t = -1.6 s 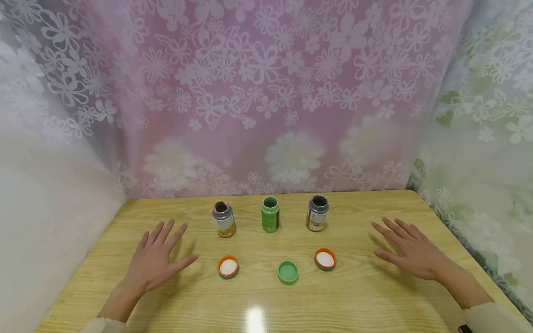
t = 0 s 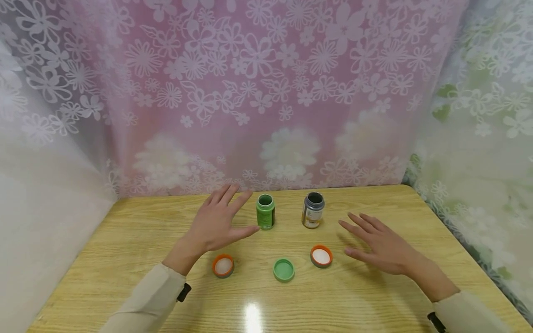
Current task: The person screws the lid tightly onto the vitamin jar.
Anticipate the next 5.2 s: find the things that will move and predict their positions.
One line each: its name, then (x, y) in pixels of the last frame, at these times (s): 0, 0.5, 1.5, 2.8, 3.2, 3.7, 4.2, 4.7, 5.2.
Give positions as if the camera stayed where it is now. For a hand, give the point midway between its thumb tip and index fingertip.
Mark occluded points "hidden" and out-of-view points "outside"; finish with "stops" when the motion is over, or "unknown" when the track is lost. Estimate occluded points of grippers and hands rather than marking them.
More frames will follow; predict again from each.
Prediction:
gray lid with orange and white inside: (321, 256) (321, 256) (321, 256) (321, 256) (321, 256) (320, 257) (322, 256) (326, 248) (328, 223)
left hand: (260, 208) (289, 208) (315, 200) (321, 202) stops
right hand: (350, 236) (344, 242) (333, 246) (326, 252) (323, 254) (321, 258) (324, 259) (325, 252) (326, 226)

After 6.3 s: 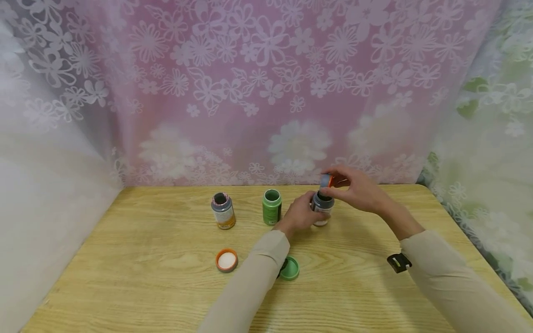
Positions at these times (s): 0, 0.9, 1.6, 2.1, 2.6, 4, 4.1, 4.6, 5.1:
gray lid with orange and white inside: (327, 183) (327, 187) (325, 193) stops
right hand: (328, 182) (333, 188) (332, 195) (331, 196) (330, 182) (321, 194) stops

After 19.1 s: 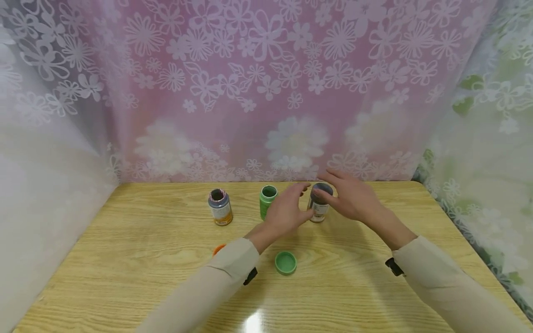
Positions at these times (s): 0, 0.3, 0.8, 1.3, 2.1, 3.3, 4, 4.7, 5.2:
green lid: (286, 263) (286, 263) (286, 263) (286, 263) (284, 263) (280, 262) (278, 255) (284, 234) (282, 227)
left hand: (317, 196) (304, 185) (284, 184) (277, 194) (279, 199) (279, 204) stops
right hand: (322, 185) (321, 191) (308, 211) (294, 233) (280, 264) (281, 265) (277, 257) (281, 236) (279, 227)

